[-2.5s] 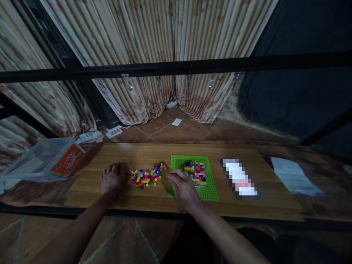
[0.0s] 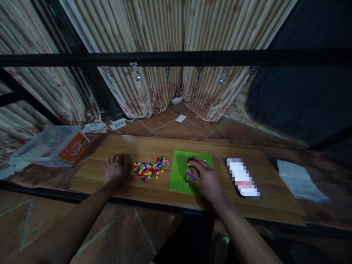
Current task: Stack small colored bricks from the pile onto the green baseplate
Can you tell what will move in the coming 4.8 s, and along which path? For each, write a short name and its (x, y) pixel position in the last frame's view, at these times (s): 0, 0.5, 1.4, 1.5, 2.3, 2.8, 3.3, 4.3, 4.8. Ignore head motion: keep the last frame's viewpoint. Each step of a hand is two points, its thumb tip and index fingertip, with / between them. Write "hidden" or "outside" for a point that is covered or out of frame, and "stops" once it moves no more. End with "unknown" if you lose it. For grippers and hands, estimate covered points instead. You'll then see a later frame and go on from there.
small magenta brick: (167, 171) (167, 171) (167, 171) (167, 171) hidden hidden (163, 172) (186, 166) (191, 166)
right hand: (194, 167)/(188, 163) (193, 168)/(187, 162) (193, 168)/(186, 162) (193, 168)/(186, 161) (170, 175)/(163, 170) (169, 173)/(162, 164) (164, 177)/(164, 181) (188, 167)/(183, 167) (195, 166)/(189, 167)

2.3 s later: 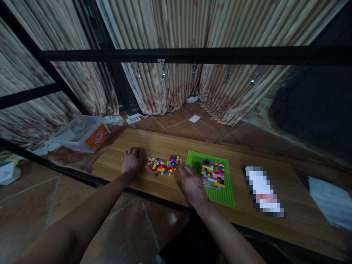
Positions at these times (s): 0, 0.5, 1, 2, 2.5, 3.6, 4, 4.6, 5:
small magenta brick: hidden hidden (176, 169) (201, 167) (207, 168) (205, 164) (205, 164) hidden hidden
right hand: (184, 174)/(176, 167) (182, 172)/(175, 162) (178, 175)/(176, 179) (204, 168)/(198, 168) (211, 169)/(204, 169) (210, 169)/(203, 165) (210, 169)/(202, 164) (213, 165)/(207, 161) (183, 167)/(177, 159)

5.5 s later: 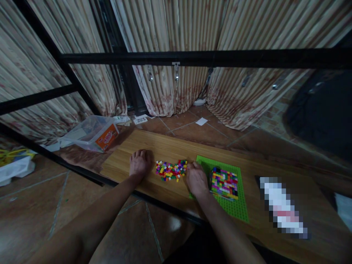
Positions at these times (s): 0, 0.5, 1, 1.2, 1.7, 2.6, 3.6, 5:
small green brick: hidden hidden (177, 177) (181, 171) (184, 170) (186, 172) hidden hidden
right hand: (190, 171)/(186, 170) (186, 177)/(181, 176) (179, 178)/(175, 179) (183, 173)/(179, 172) (187, 172)/(182, 170) stops

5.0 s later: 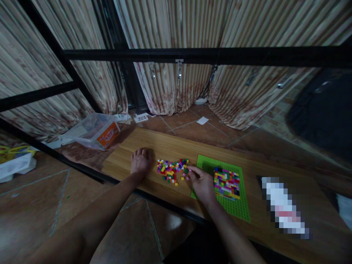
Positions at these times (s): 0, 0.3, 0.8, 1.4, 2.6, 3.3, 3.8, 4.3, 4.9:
small pink brick: (187, 178) (187, 178) (187, 178) (187, 178) (187, 178) (187, 178) (187, 178) (191, 178) (197, 178)
small red brick: (188, 168) (190, 168) (233, 172) (225, 175) (226, 175) (224, 175) hidden hidden hidden
right hand: (190, 171)/(186, 169) (194, 170)/(189, 168) (235, 170)/(231, 168) (227, 178)/(221, 177) (228, 175)/(226, 177) (226, 174)/(224, 177) (201, 180)/(197, 180) (186, 176)/(183, 177) (201, 181)/(192, 182)

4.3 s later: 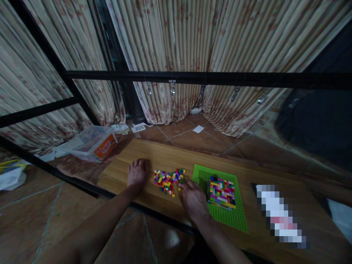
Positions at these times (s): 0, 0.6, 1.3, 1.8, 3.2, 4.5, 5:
small pink brick: (189, 188) (194, 188) (234, 185) (225, 186) (226, 186) hidden hidden
small orange brick: (187, 184) (187, 184) (187, 184) (187, 184) (187, 184) hidden (199, 184)
right hand: (184, 187)/(180, 187) (197, 192)/(189, 192) (237, 187)/(230, 185) (227, 186)/(223, 186) (225, 186)/(224, 176) (187, 185)/(182, 183) (204, 188)/(195, 185)

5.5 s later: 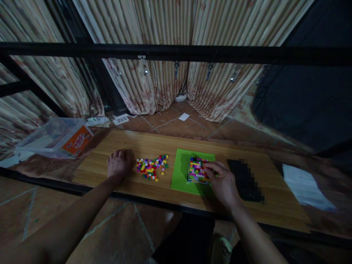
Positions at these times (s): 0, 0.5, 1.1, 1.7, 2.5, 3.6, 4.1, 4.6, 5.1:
small yellow brick: (162, 173) (162, 173) (162, 173) (162, 173) (169, 173) (207, 164) (205, 167) (206, 166) hidden
right hand: (206, 167)/(202, 167) (203, 167)/(199, 167) (207, 163)/(207, 160) (202, 164)/(203, 159) (172, 176)/(166, 174) (208, 166)/(202, 163) (207, 168)/(202, 168) (207, 167)/(204, 166) (208, 164)/(210, 159)

